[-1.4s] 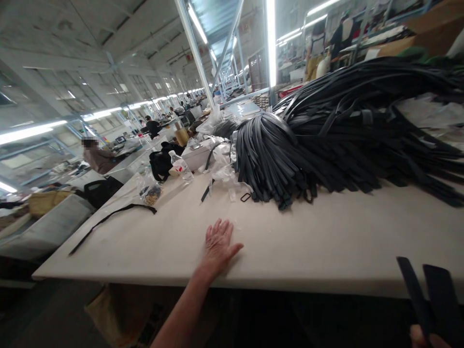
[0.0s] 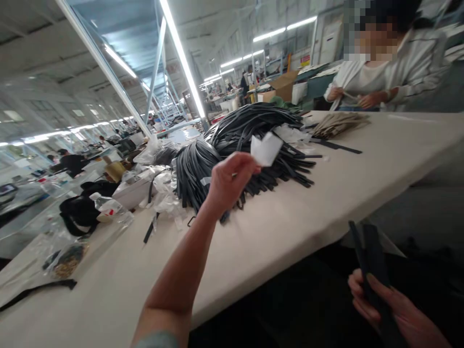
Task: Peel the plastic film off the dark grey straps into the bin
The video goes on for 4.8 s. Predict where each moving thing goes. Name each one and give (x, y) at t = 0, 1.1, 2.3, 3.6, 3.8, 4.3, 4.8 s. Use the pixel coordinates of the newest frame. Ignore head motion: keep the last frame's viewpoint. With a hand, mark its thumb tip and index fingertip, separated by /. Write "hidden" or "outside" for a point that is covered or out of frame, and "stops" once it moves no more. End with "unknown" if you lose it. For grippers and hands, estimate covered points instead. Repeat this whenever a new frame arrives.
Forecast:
bunch of dark grey straps: hidden (299, 241) (349, 332) outside outside (336, 340) (330, 316)
clear plastic film sleeve: (265, 150) (298, 270) (285, 237) (317, 278) (315, 282) (301, 289) (313, 313)
left hand: (252, 163)/(255, 166) (308, 295)/(302, 283) (288, 249)/(296, 258) (351, 321)/(369, 345) (347, 324)/(366, 347) (304, 313)/(315, 329) (325, 308)/(331, 317)

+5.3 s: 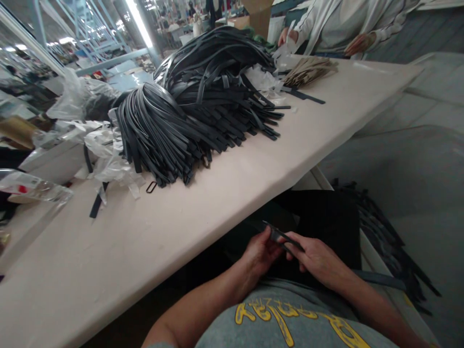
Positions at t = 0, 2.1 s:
bunch of dark grey straps: (286, 240) outside
clear plastic film sleeve: (276, 236) (308, 268)
left hand: (268, 227)/(273, 231) (314, 237)/(314, 235)
right hand: (288, 244)/(281, 245) (447, 233)/(403, 237)

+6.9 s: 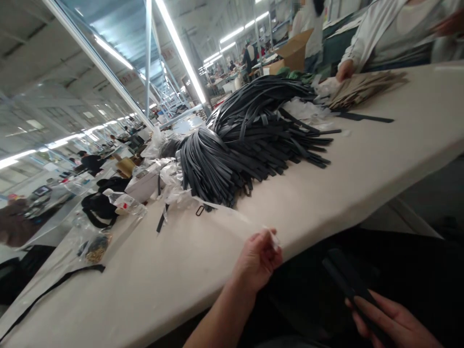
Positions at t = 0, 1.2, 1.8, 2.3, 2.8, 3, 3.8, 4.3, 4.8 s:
bunch of dark grey straps: hidden (344, 298) (333, 297) (395, 334) outside (370, 312) (390, 320) (372, 300) (377, 303)
clear plastic film sleeve: (236, 219) (255, 230) (256, 232) (284, 237) (323, 292) (358, 312) (359, 303) (355, 294) (356, 292)
left hand: (264, 227)/(269, 230) (290, 249)/(293, 256) (295, 254)/(297, 258) (343, 281)/(346, 288) (385, 314)/(400, 336) (342, 292)/(350, 303) (346, 287)/(349, 295) (353, 286)/(355, 292) (357, 289)/(357, 295)

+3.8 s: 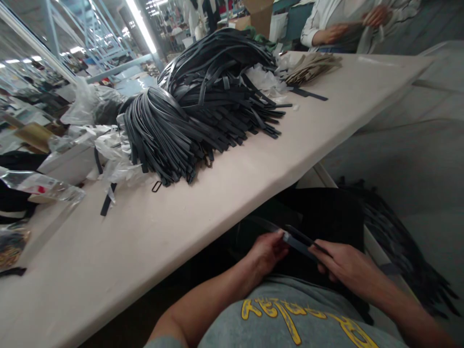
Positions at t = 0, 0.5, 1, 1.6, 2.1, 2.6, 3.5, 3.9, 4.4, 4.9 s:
bunch of dark grey straps: (304, 245) (296, 235) (299, 236) (313, 235) (415, 309) outside (451, 200) (357, 213) outside outside
clear plastic film sleeve: (289, 239) (287, 233) (287, 232) (296, 247) (325, 269) (307, 267) (348, 271) (312, 260) (348, 260) outside
left hand: (282, 231)/(283, 235) (286, 228)/(287, 233) (288, 230)/(288, 234) (282, 232)/(288, 234) (273, 223)/(283, 228) (315, 227)/(322, 231) (330, 228)/(333, 236) (326, 232)/(329, 239) (335, 261)/(335, 258) (278, 246)/(273, 231)
right hand: (309, 249)/(315, 263) (304, 241)/(308, 254) (299, 239)/(305, 254) (320, 237)/(307, 229) (379, 288)/(364, 283) (451, 236)/(420, 240) (388, 192)/(361, 189) (339, 209)/(321, 204) outside outside

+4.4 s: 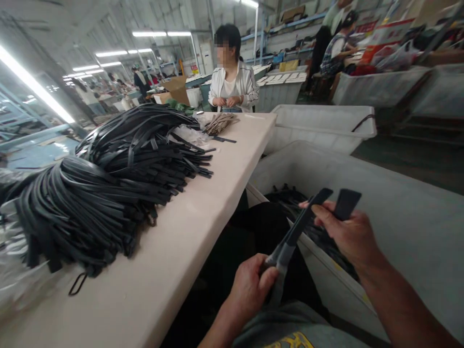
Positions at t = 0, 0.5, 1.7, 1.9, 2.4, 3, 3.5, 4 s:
bunch of dark grey straps: (337, 208) (403, 189) hidden hidden hidden (208, 250) (187, 250) (186, 252)
clear plastic film sleeve: (281, 263) (350, 190) hidden hidden hidden hidden hidden hidden
clear plastic film sleeve: hidden hidden hidden hidden outside (149, 269) (184, 274) (195, 289)
left hand: (274, 270)/(275, 266) (238, 280)/(232, 264) (9, 337)/(10, 334) outside outside (161, 291)/(168, 294) (207, 308)/(207, 312) (204, 305)/(210, 296)
right hand: (315, 203)/(309, 202) (383, 175)/(373, 185) unknown

